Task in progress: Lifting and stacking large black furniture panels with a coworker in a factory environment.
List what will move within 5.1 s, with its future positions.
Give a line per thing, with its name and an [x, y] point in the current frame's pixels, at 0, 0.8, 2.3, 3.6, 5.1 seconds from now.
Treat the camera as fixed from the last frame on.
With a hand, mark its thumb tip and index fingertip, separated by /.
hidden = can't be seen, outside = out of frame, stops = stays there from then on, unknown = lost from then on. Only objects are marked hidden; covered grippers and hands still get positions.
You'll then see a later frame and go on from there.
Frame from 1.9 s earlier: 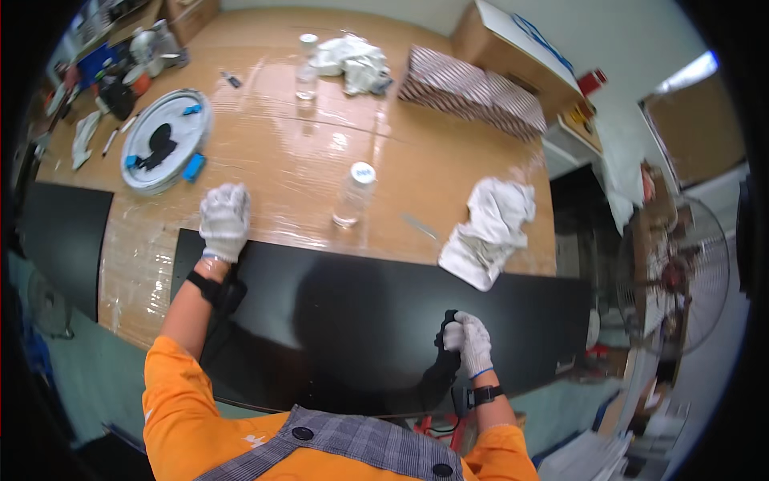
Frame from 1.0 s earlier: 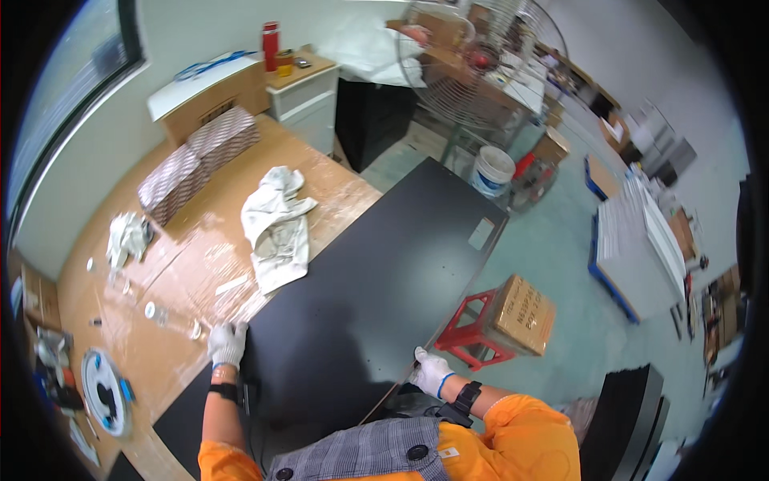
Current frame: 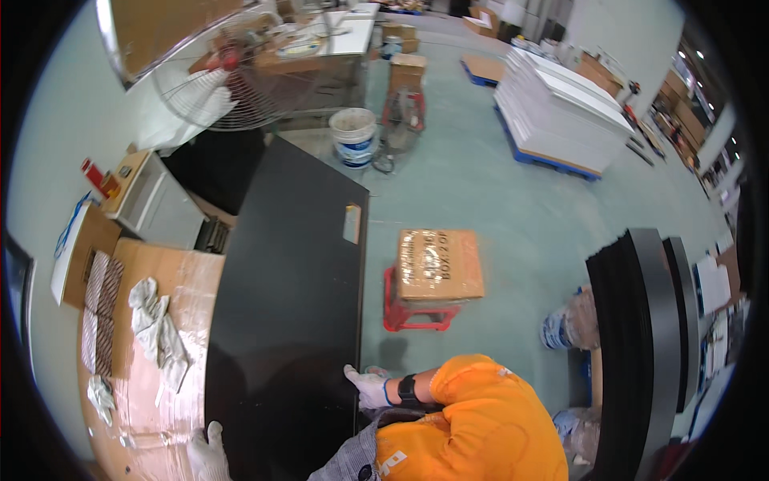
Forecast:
large black panel with cutout: [286, 361] [478, 370] [671, 293] [640, 335] [653, 300]
left hand: [213, 424]/[208, 441] outside [600, 288]/[598, 303] [633, 329]/[622, 352] [627, 202]/[627, 213]
right hand: [351, 398]/[344, 380] [522, 381]/[499, 377] [720, 334]/[713, 347] [674, 316]/[669, 326] [629, 288]/[621, 284]

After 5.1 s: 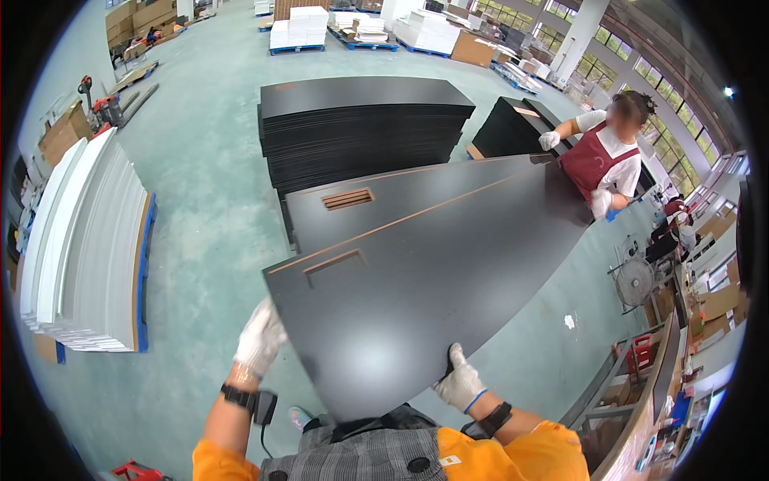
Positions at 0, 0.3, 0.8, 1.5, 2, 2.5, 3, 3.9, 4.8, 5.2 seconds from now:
large black panel with cutout: [451, 265] [449, 265] [488, 229] [466, 193] [434, 156] [380, 124] [358, 114] [357, 112] [353, 112] [350, 113]
left hand: [265, 309]/[276, 295] [279, 274]/[284, 266] [290, 171]/[308, 178] [278, 144]/[287, 155] [269, 111]/[282, 123] [271, 98]/[277, 104] [268, 94]/[270, 99] stops
right hand: [456, 345]/[436, 345] [397, 388]/[382, 385] [451, 352]/[440, 337] [362, 189]/[369, 198] [307, 119]/[313, 132] [306, 129]/[305, 133] [290, 128]/[292, 139] [298, 131]/[301, 147] [294, 129]/[297, 140] [292, 127]/[295, 140]

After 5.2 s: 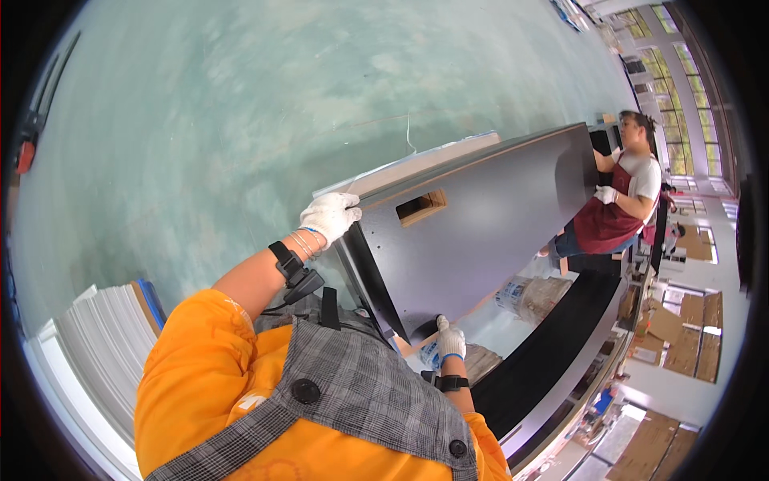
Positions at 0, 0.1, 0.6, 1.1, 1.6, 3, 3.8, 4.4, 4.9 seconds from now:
large black panel with cutout: [493, 216] [489, 215] [486, 211] [511, 212] [525, 195] stops
bundle of black panels with cutouts: [577, 373] [577, 373] [577, 373] [577, 373] [577, 373] [539, 397] [535, 385] [551, 376] [557, 389]
left hand: [358, 213]/[354, 200] [356, 213]/[353, 199] [353, 213]/[345, 206] [346, 204]/[337, 181] [471, 365]/[477, 339] [507, 422]/[497, 418] [511, 419]/[500, 412] [507, 416]/[498, 414] [509, 432]/[492, 415]
right hand: [441, 317]/[442, 328] [437, 319]/[434, 332] [405, 335]/[410, 326] [410, 335]/[402, 332] [418, 431]/[411, 429] [499, 458]/[493, 456] [503, 456]/[500, 450] [532, 437]/[522, 428] [529, 444]/[519, 436]

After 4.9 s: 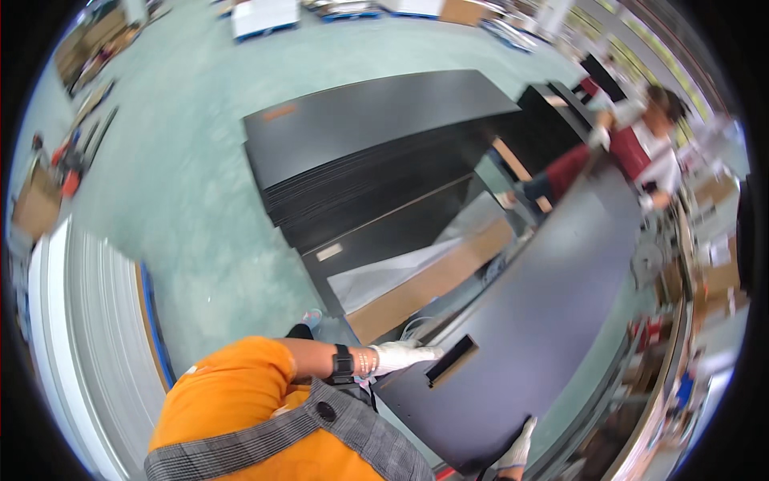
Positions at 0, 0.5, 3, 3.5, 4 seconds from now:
bundle of black panels with cutouts: [547, 301] [506, 229] [363, 132] [364, 124] [364, 140]
left hand: [442, 351]/[424, 342] [331, 221]/[338, 243] [255, 106]/[258, 123] [253, 101]/[258, 118] [246, 112]/[253, 132]
right hand: [538, 414]/[519, 411] [455, 351]/[436, 357] [304, 180]/[298, 203] [301, 186]/[295, 205] [305, 183]/[303, 206]

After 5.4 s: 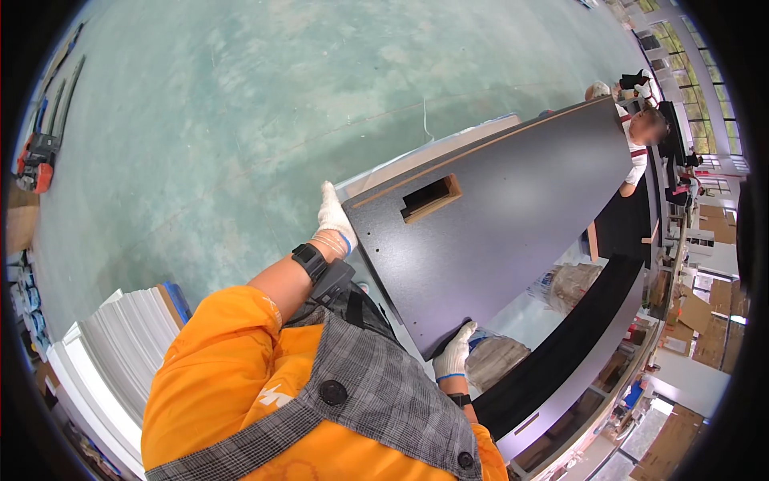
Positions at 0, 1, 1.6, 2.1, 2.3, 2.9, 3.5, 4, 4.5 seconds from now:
bundle of black panels with cutouts: [511, 210] [514, 204] [515, 210] [510, 203] [511, 195] [507, 212] [522, 228] [608, 307] [608, 307]
left hand: [325, 181]/[350, 192] [317, 186]/[340, 197] [392, 188]/[380, 176] [402, 203]/[370, 183] [391, 198]/[367, 185] [381, 185]/[372, 190] [379, 165]/[367, 165] [340, 239]/[328, 242] [474, 390]/[459, 383]
right hand: [475, 321]/[453, 323] [482, 321]/[465, 323] [471, 326]/[452, 327] [423, 346]/[452, 328] [448, 330]/[437, 335] [446, 326]/[437, 331] [428, 342]/[413, 331] [376, 445]/[366, 432] [412, 456]/[404, 447]

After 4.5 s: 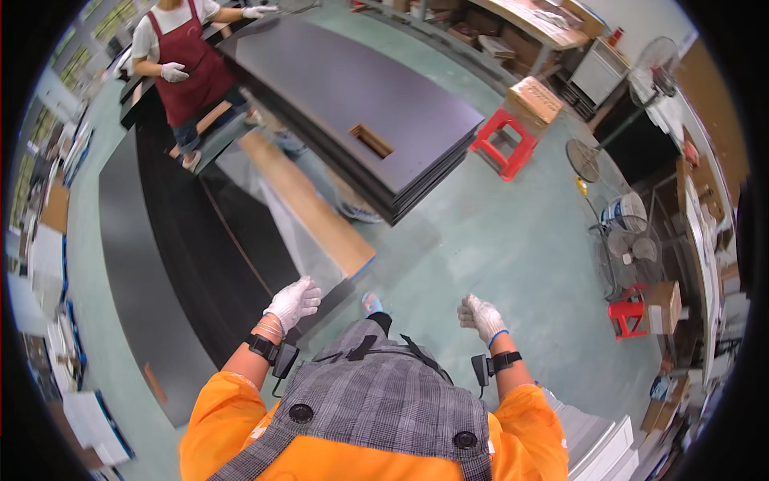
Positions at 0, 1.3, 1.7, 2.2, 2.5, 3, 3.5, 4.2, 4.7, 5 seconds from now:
bundle of black panels with cutouts: [342, 84] [348, 93] [344, 92] [318, 91] [301, 87] [296, 90] [205, 174] [148, 292] [150, 295] [139, 323]
left hand: [306, 278]/[316, 286] [333, 165]/[339, 185] [330, 170]/[339, 190] [332, 185]/[339, 202] [334, 185]/[349, 188] [335, 177]/[342, 198] [212, 338]/[241, 328] [157, 398]/[172, 393] [136, 414]/[144, 415] [147, 412]/[158, 409]
right hand: [468, 296]/[460, 305] [439, 124]/[449, 118] [437, 116]/[442, 118] [390, 72]/[397, 82] [408, 85]/[410, 93] [418, 89]/[422, 112] [343, 220]/[354, 233] [198, 329]/[218, 333] [201, 345]/[224, 347] [165, 325]/[188, 325]

